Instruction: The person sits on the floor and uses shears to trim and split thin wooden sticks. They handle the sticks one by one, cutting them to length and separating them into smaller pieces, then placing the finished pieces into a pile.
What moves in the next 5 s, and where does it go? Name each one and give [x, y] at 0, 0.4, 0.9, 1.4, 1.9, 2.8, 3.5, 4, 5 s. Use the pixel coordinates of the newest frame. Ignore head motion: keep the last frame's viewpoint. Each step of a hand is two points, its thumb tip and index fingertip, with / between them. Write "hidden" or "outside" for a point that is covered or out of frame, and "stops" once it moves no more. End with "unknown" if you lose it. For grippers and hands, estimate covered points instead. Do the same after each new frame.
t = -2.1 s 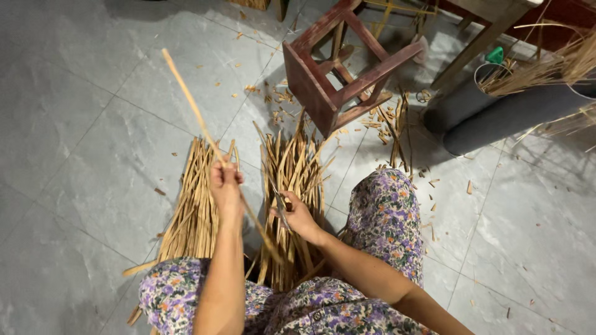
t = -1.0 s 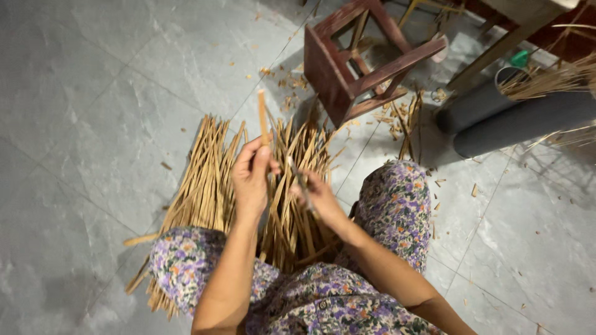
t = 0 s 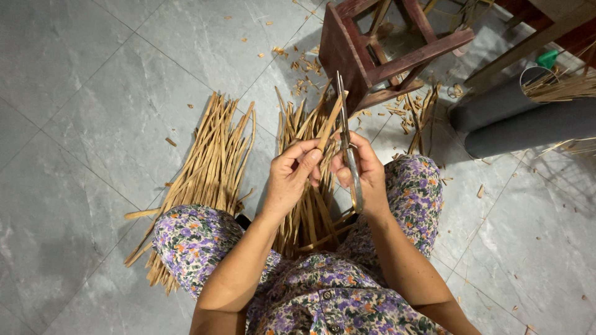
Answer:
metal shears: [346, 144] [359, 138] [297, 176] [303, 161] [286, 158] hidden [301, 173] [310, 165] [316, 158]
thin tan stick: [315, 158] [316, 161] [285, 139] [298, 150] hidden hidden hidden hidden hidden
thin tan stick: hidden hidden hidden hidden hidden [250, 118] [261, 132] [232, 129] [247, 128]
bundle of tan sticks: [305, 181] [305, 181] [305, 181] [305, 181] [305, 181] [313, 179] [320, 185] stops
left hand: [317, 154]/[324, 146] [319, 157]/[325, 147] [276, 105]/[284, 96] [238, 115]/[233, 111] [243, 141]/[227, 132] [253, 112]/[248, 110] [265, 134]/[270, 129] [236, 128]/[234, 119] [250, 127]/[252, 119]
right hand: [339, 171]/[340, 136] [348, 161]/[349, 136] [287, 191]/[294, 164] [295, 162]/[300, 153] [282, 154]/[285, 146] [290, 193]/[294, 192] [298, 185]/[301, 172] [303, 176]/[307, 159] [307, 172]/[310, 153]

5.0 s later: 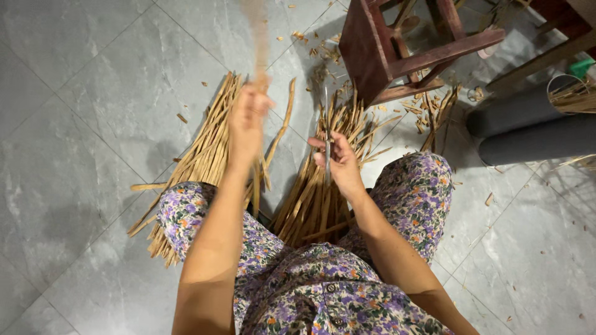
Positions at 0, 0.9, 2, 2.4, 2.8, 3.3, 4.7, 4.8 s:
metal shears: [328, 140] [320, 151] [358, 131] [341, 144] [324, 160] [316, 154] [312, 159] [309, 162]
thin tan stick: [259, 98] [280, 129] [320, 148] [322, 133] [320, 139] [319, 142] hidden hidden
wide crooked tan stick: [277, 141] [277, 141] [277, 141] [277, 141] [274, 139] [267, 131] [299, 96] [301, 97]
left hand: [263, 97]/[266, 89] [287, 106]/[300, 107] [329, 136]/[339, 139] [328, 118]/[339, 119] [281, 80]/[285, 70] [275, 137]/[270, 129] [303, 130]/[306, 124] [304, 135]/[307, 127]
right hand: [316, 154]/[322, 134] [305, 156]/[310, 146] [341, 144]/[346, 130] [315, 156]/[325, 131] [307, 151]/[314, 145] [306, 147]/[309, 144] [302, 165]/[311, 150] [299, 170]/[306, 155]

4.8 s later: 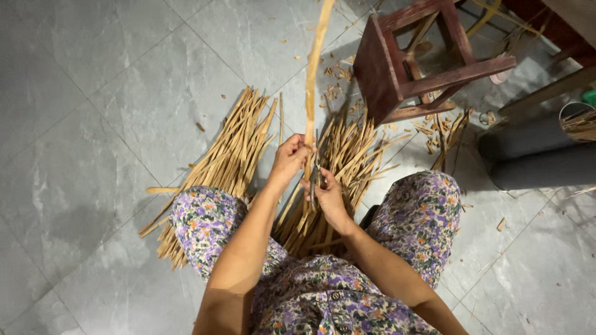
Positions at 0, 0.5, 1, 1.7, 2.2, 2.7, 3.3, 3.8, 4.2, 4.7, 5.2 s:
metal shears: [315, 175] [291, 215] [281, 205] [316, 163] [356, 125] [333, 140] [330, 143] [328, 144] [341, 130] [308, 174] [300, 214]
wide crooked tan stick: [310, 112] [278, 131] [279, 129] [308, 128] [346, 114] [290, 94] [282, 98] [278, 95] [276, 97] [268, 117] [245, 128]
left hand: [311, 148]/[314, 141] [279, 104]/[282, 96] [265, 93]/[271, 86] [263, 99]/[260, 88] [332, 172]/[334, 166] [311, 133]/[312, 124] [295, 118]/[299, 109] [295, 117]/[300, 111] [298, 118]/[302, 113] [266, 94]/[272, 88] [230, 78]/[237, 71]
right hand: [304, 181]/[312, 168] [279, 224]/[282, 209] [277, 215]/[279, 196] [303, 158]/[308, 154] [339, 128]/[344, 123] [319, 148]/[323, 139] [315, 155]/[319, 143] [314, 154]/[322, 142] [322, 147]/[334, 136] [301, 187]/[304, 172] [298, 222]/[296, 205]

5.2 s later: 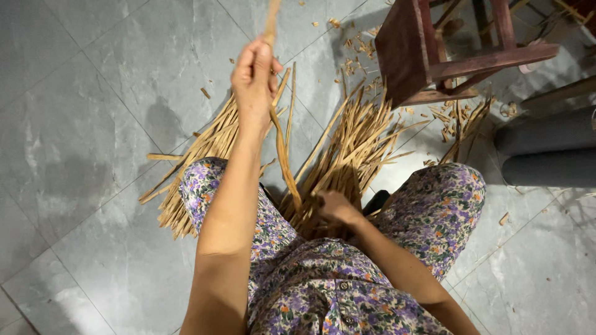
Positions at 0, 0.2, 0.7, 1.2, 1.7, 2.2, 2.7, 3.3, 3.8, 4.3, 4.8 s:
metal shears: [317, 201] [341, 162] [411, 132] [414, 127] [421, 124] [350, 153] [347, 143] [350, 133] [337, 177] [335, 170] [401, 133]
wide crooked tan stick: [272, 107] [296, 117] [344, 138] [348, 140] [347, 135] [347, 134] [349, 128] hidden hidden hidden hidden
slender tan stick: [291, 112] [291, 112] [291, 112] [291, 112] [291, 112] [291, 112] [297, 69] [349, 49] [352, 86] [319, 101] [436, 151]
left hand: [265, 48]/[272, 40] [303, 81]/[312, 81] [354, 122]/[366, 127] [356, 128]/[368, 136] [353, 124]/[364, 127] [339, 101]/[342, 96] [298, 130]/[294, 124] [339, 105]/[337, 97] [328, 96]/[334, 91] [302, 85]/[310, 80] [347, 127]/[354, 122]
right hand: [315, 210]/[313, 190] [331, 166]/[338, 146] [395, 153]/[396, 122] [396, 150]/[400, 119] [400, 140]/[401, 124] [334, 145]/[340, 142] [335, 138]/[341, 130] [341, 131]/[349, 122] [325, 171]/[326, 161] [326, 176]/[332, 164] [384, 150]/[394, 123]

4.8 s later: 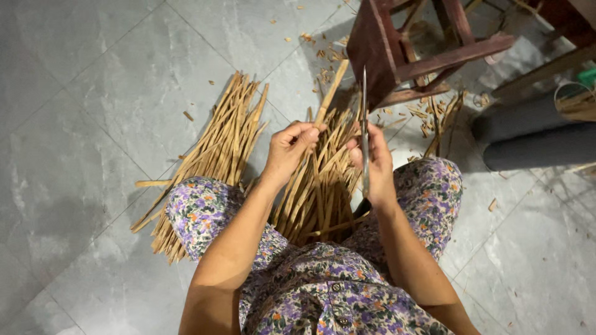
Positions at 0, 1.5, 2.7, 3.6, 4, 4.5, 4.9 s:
metal shears: [364, 132] [333, 154] [334, 134] [342, 151] [335, 168] [317, 193] [319, 177]
slender tan stick: [313, 135] [330, 130] hidden hidden hidden hidden hidden
flat tan stick: hidden hidden [246, 134] [315, 97] [333, 120] [306, 109] [292, 115]
left hand: [316, 133]/[323, 128] [333, 128]/[332, 122] [269, 141]/[242, 129] [319, 97]/[316, 93] [333, 135]/[333, 129] [310, 101]/[309, 91] [297, 100]/[298, 97]
right hand: [351, 150]/[358, 124] [323, 160]/[329, 147] [326, 133]/[331, 126] [332, 148]/[338, 140] [322, 165]/[324, 156] [300, 193]/[301, 184] [308, 175]/[308, 165]

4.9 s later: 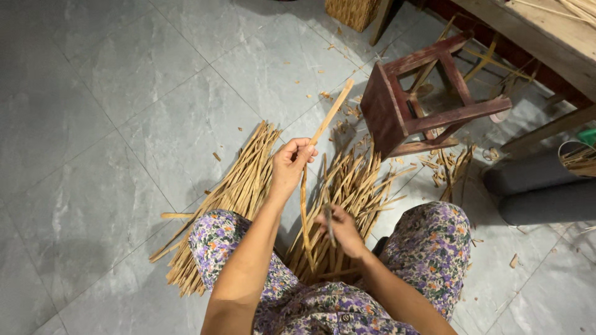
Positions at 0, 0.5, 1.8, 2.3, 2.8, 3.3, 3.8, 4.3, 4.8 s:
metal shears: [329, 219] [376, 179] [397, 177] [338, 213] [337, 209] [333, 196] [336, 195] [339, 201] [316, 246]
flat tan stick: [306, 160] [313, 169] [340, 190] [346, 169] [336, 177] [337, 178] hidden hidden hidden
long tan stick: hidden hidden hidden hidden hidden [254, 179] [276, 167] [326, 156] [299, 168]
left hand: [311, 147]/[313, 145] [321, 160]/[324, 158] [350, 183]/[351, 180] [350, 147]/[354, 142] [263, 144]/[263, 151] [269, 176]/[255, 171] [283, 150]/[279, 157] [330, 162]/[321, 142] [303, 130]/[307, 118]
right hand: [318, 216]/[319, 207] [363, 191]/[370, 171] [377, 182]/[382, 172] [324, 210]/[329, 199] [328, 199]/[331, 193] [326, 193]/[331, 188] [327, 193]/[332, 188] [328, 205]/[328, 199] [300, 244]/[304, 235]

